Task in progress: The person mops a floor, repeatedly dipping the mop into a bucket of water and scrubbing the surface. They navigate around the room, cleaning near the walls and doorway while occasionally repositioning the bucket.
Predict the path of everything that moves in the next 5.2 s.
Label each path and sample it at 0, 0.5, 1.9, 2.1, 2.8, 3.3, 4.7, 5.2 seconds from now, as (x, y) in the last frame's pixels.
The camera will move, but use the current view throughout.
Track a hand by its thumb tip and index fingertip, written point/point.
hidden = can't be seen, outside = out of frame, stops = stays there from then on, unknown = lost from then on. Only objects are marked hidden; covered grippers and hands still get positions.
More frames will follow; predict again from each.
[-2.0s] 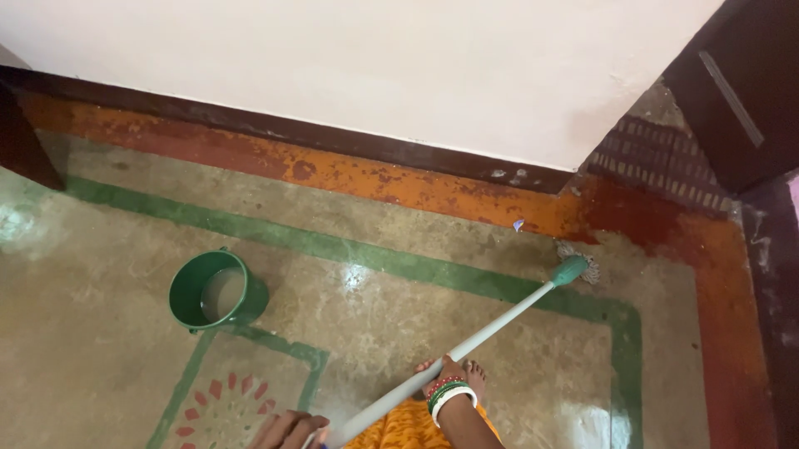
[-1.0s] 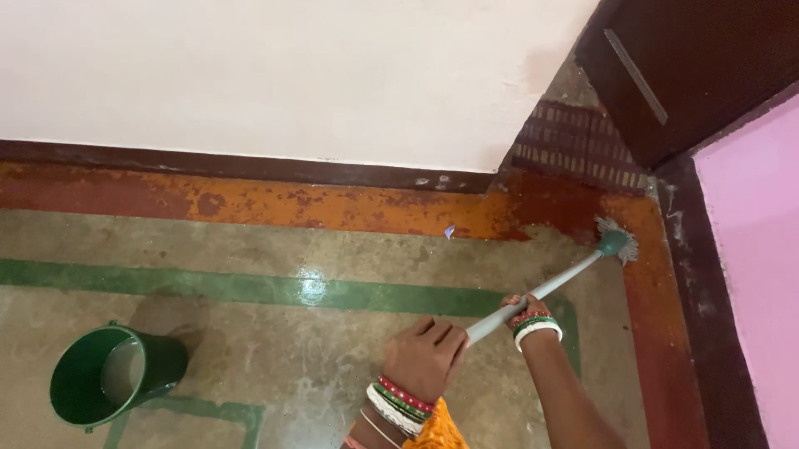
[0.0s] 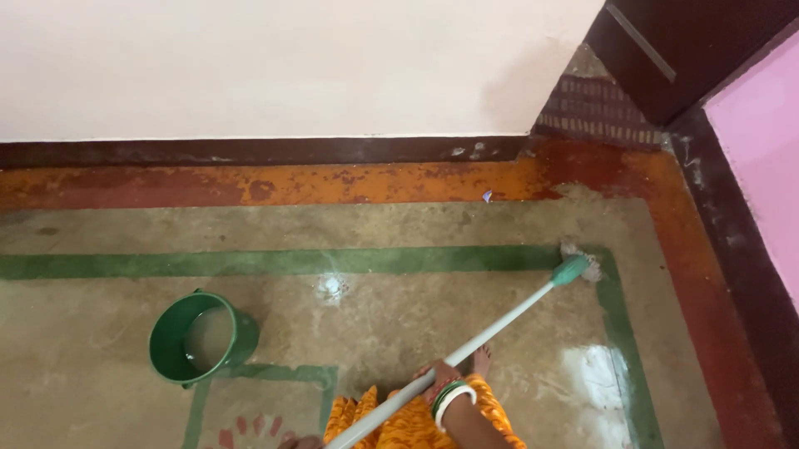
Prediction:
mop with grey handle and green head: (472, 345) (439, 360) (598, 299) (584, 314) (454, 397) (429, 386) (568, 429) outside
right hand: (436, 363)/(436, 366) (413, 365)/(408, 368) (569, 310)/(568, 315) (559, 322)/(556, 326) (399, 410)/(398, 412) (407, 380)/(401, 384) (538, 418)/(524, 418) outside

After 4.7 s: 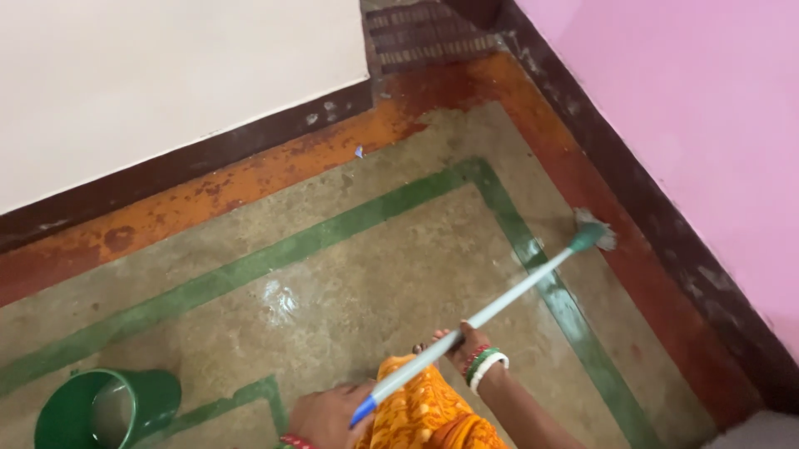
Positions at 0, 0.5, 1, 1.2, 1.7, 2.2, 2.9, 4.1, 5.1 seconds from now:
mop with grey handle and green head: (481, 318) (410, 393) (387, 380) (426, 351) (569, 320) (536, 350) (396, 427) (591, 345) (470, 423)
right hand: (465, 322)/(454, 328) (380, 405)/(362, 416) (377, 373)/(365, 381) (414, 341)/(401, 346) (540, 321)/(533, 324) (511, 348)/(504, 353) (390, 403)/(389, 408) (575, 333)/(571, 337) (455, 404)/(443, 400)

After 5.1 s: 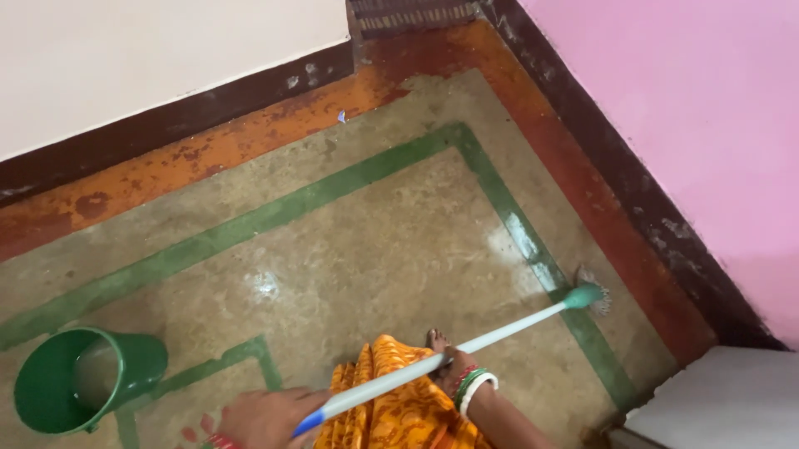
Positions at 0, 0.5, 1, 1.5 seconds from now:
mop with grey handle and green head: (464, 349) (430, 386) (516, 332) (611, 329)
right hand: (447, 344)/(435, 341) (412, 385)/(407, 390) (500, 329)/(494, 335) (589, 335)/(586, 340)

